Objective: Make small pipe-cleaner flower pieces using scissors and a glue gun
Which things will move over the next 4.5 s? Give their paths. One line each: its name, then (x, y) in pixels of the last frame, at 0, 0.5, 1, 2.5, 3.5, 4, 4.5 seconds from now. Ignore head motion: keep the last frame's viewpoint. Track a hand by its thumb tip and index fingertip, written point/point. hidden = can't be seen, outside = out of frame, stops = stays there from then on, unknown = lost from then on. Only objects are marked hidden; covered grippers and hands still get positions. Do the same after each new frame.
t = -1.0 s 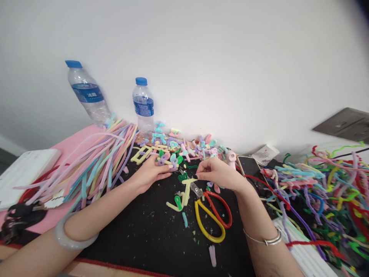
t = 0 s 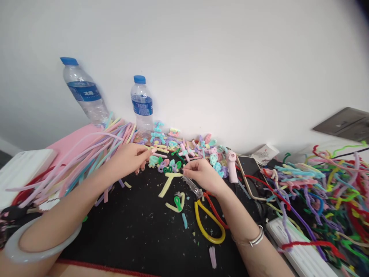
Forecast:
yellow T-shaped pipe-cleaner piece: (170, 180) (160, 182) (159, 181) (153, 183) stops
left hand: (155, 153)/(148, 164) (159, 178)/(159, 177) (160, 179)/(153, 184) (148, 157)/(146, 168) (148, 193)/(138, 201) (148, 193)/(140, 200) (152, 181)/(138, 195)
right hand: (183, 171)/(187, 178) (175, 174)/(174, 179) (175, 173)/(174, 178) (169, 175)/(166, 179) (167, 179)/(165, 183) (166, 180)/(165, 184) (167, 179)/(164, 176)

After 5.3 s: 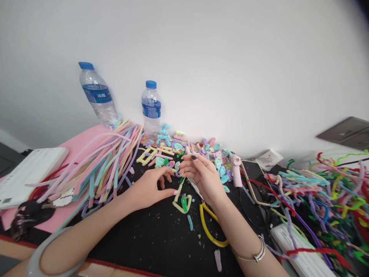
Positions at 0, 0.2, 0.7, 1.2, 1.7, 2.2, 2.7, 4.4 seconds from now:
yellow T-shaped pipe-cleaner piece: (180, 184) (176, 185) (173, 181) (171, 177) (168, 180) (161, 185) stops
left hand: (178, 189)/(174, 177) (179, 186)/(174, 176) (176, 181)/(173, 181) (175, 176)/(167, 181) (163, 169)/(159, 176) (159, 177)/(144, 189) (159, 191)/(145, 201) (156, 190)/(143, 203)
right hand: (191, 157)/(185, 159) (188, 159)/(182, 161) (199, 154)/(189, 158) (211, 155)/(206, 154) (183, 178)/(181, 183) (176, 179)/(173, 181) (178, 179)/(173, 182) (263, 215)/(263, 222)

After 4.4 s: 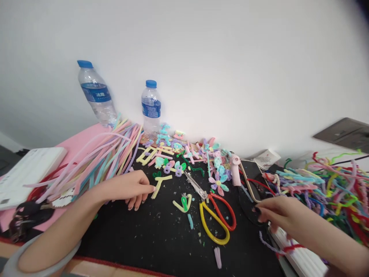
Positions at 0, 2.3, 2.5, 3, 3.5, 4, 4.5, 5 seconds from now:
short pink pipe cleaner: hidden hidden hidden hidden hidden (199, 148) (200, 171) (195, 190)
long light-blue pipe cleaner: hidden (112, 164) (115, 160) (119, 136) (131, 156) stops
left hand: (156, 190)/(144, 203) (127, 137)/(125, 137) (126, 120)/(125, 120) (134, 118)/(131, 110) (173, 142)/(174, 141) (198, 145)/(199, 148) (204, 168)/(202, 177) (195, 182)/(192, 194)
right hand: (261, 213)/(262, 220) (230, 176)/(228, 190) (229, 176)/(229, 191) (229, 176)/(230, 191) (229, 176)/(228, 190) (229, 176)/(229, 190) (209, 185)/(205, 187) (198, 195)/(195, 200)

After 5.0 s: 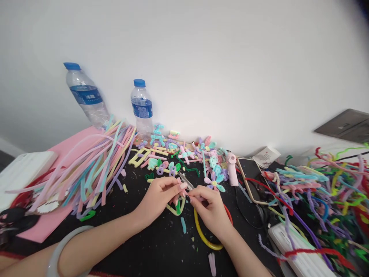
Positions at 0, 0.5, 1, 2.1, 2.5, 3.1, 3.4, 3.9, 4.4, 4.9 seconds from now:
short pink pipe cleaner: (186, 192) (192, 207) (194, 191) (194, 195) (194, 192) (194, 193) (190, 198) (193, 191) (189, 203) (188, 201)
left hand: (186, 183)/(184, 196) (190, 207)/(177, 216) (186, 187)/(185, 199) (190, 198)/(189, 205) (189, 196)/(189, 206) (190, 199)/(191, 201) (189, 199)/(190, 203) (186, 197)/(187, 206) (188, 205)/(184, 210) (191, 204)/(186, 210)
right hand: (190, 197)/(187, 202) (190, 200)/(195, 204) (193, 192)/(193, 193) (192, 191)/(195, 195) (192, 191)/(196, 194) (197, 189)/(198, 199) (193, 192)/(194, 203) (193, 192)/(198, 205) (190, 201)/(189, 206) (188, 197)/(190, 206)

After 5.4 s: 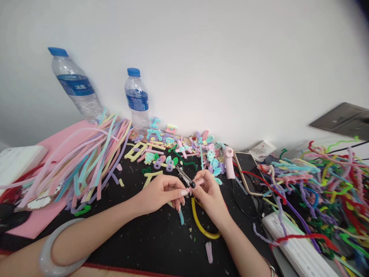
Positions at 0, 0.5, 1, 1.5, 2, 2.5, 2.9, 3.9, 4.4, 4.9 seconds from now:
short pink pipe cleaner: (189, 189) (192, 187) (196, 186) (188, 191) (191, 191) (192, 187) (194, 185) (193, 186) (193, 185) (181, 165)
left hand: (189, 191)/(185, 198) (188, 195)/(184, 202) (187, 192)/(186, 199) (188, 189)/(181, 201) (189, 194)/(185, 205) (189, 189)/(188, 197) (188, 186)/(187, 195) (188, 194)/(188, 203) (189, 192)/(190, 201) (179, 169)/(181, 170)
right hand: (191, 182)/(195, 183) (188, 187)/(194, 199) (190, 183)/(193, 197) (189, 188)/(188, 201) (188, 188)/(196, 203) (194, 183)/(196, 195) (190, 185)/(189, 193) (188, 186)/(191, 197) (188, 185)/(192, 197) (208, 202)/(208, 195)

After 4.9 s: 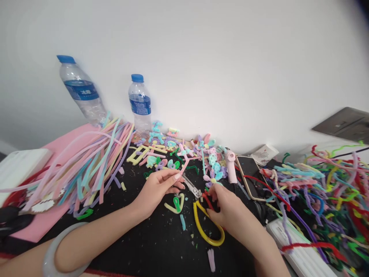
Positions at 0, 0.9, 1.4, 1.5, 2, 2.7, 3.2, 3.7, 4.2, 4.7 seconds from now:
short pink pipe cleaner: (183, 168) (172, 157) (183, 168) (183, 168) (179, 173) (161, 155) (172, 167) (177, 173) (172, 169) (173, 172)
scissors with red and yellow handles: (202, 205) (211, 189) (202, 195) (202, 195) (203, 197) (196, 195) (194, 198) stops
pink glue gun: (231, 165) (231, 165) (231, 165) (231, 165) (231, 165) (231, 165) (231, 164) (249, 158) (210, 177) (208, 179)
left hand: (180, 173)/(182, 174) (170, 163)/(172, 167) (177, 172)/(177, 180) (177, 172)/(177, 180) (178, 173)/(178, 179) (159, 153)/(161, 150) (172, 165)/(171, 168) (176, 170)/(176, 174) (172, 170)/(169, 173) (172, 170)/(168, 175)
right hand: (210, 207)/(210, 200) (207, 194)/(210, 187) (197, 200)/(208, 201) (196, 201)/(208, 202) (198, 201)/(210, 203) (197, 200)/(204, 200) (229, 167)/(234, 162) (237, 162)/(239, 163) (205, 185)/(203, 187) (203, 188)/(202, 192)

